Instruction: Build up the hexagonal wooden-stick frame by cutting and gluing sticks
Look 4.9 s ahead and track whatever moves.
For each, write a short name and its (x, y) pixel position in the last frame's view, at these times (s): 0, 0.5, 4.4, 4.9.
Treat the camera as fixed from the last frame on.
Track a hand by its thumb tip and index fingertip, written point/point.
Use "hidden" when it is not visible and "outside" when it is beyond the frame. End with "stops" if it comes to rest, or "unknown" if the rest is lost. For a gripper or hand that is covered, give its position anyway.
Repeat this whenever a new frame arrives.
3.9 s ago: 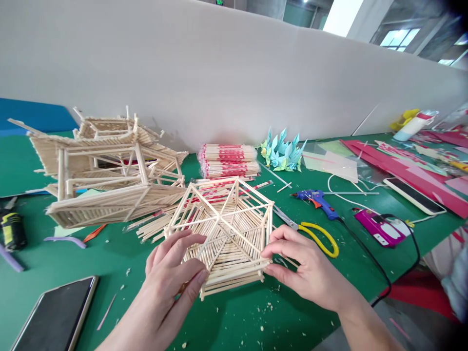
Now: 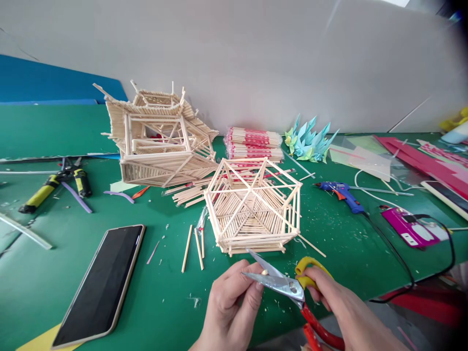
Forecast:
scissors with red and yellow handles: (300, 294) (298, 299) (295, 307) (294, 305)
left hand: (262, 282)/(275, 291) (259, 288)/(272, 296) (267, 298)/(285, 314) (262, 293)/(277, 308)
right hand: (317, 331)/(301, 279) (309, 336)/(291, 280) (303, 347)/(290, 283) (303, 342)/(291, 278)

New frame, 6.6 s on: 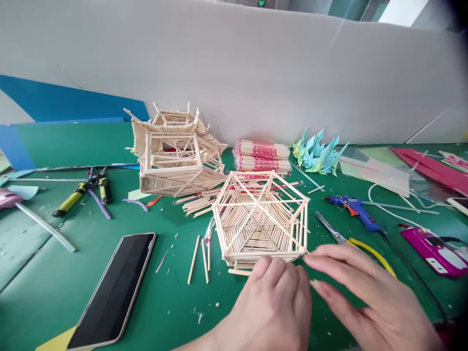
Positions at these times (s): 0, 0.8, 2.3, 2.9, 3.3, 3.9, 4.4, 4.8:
short wooden stick: (241, 273) (255, 251) (261, 247) (276, 246) (276, 245) (275, 244) (295, 245) (298, 244)
left hand: (307, 292)/(303, 282) (235, 263)/(242, 246) (243, 241)/(250, 253) (248, 239)/(248, 255) (251, 240)/(250, 255) (252, 240)/(250, 254) (282, 240)/(281, 253) (285, 245)/(280, 260)
right hand: (333, 278)/(321, 264) (283, 253)/(268, 253) (274, 243)/(276, 260) (301, 256)/(295, 242) (301, 253)/(297, 247) (306, 245)/(296, 246) (306, 244)/(296, 247) (314, 244)/(301, 240)

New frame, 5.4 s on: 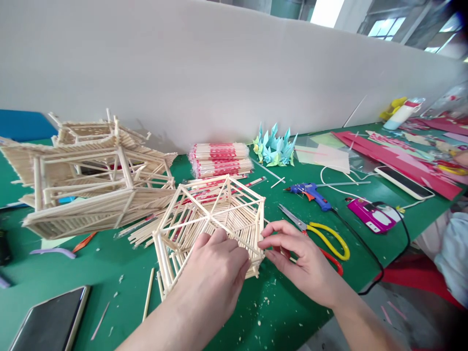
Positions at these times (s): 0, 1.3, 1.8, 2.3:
short wooden stick: (256, 255) hidden (233, 319) (218, 336)
scissors with red and yellow handles: (310, 230) (309, 234) (332, 260) (289, 311)
right hand: (270, 253)/(260, 252) (316, 234)/(320, 235) (345, 302)/(326, 267) outside/(291, 297)

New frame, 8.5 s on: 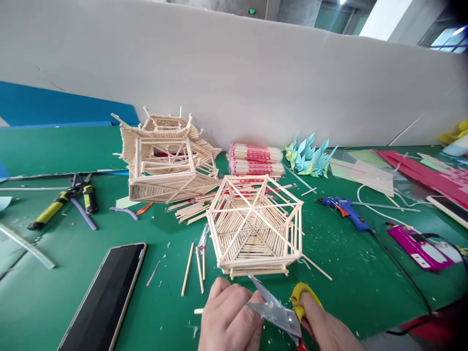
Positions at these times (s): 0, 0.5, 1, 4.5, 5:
short wooden stick: (200, 311) (258, 297) (269, 301) (222, 297) (223, 297)
scissors with red and yellow handles: hidden (323, 288) hidden (325, 298) (325, 298)
left hand: (256, 309)/(268, 300) (255, 305)/(269, 306) (268, 306)/(280, 312) (222, 296)/(228, 294) (222, 296)/(228, 294)

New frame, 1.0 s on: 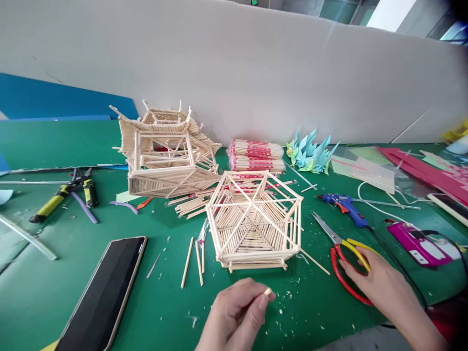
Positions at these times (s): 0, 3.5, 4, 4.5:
short wooden stick: (267, 292) (220, 288) (221, 288) (219, 283)
left hand: (266, 297)/(278, 303) (221, 287)/(227, 285) (220, 287)/(227, 285) (218, 283)/(226, 282)

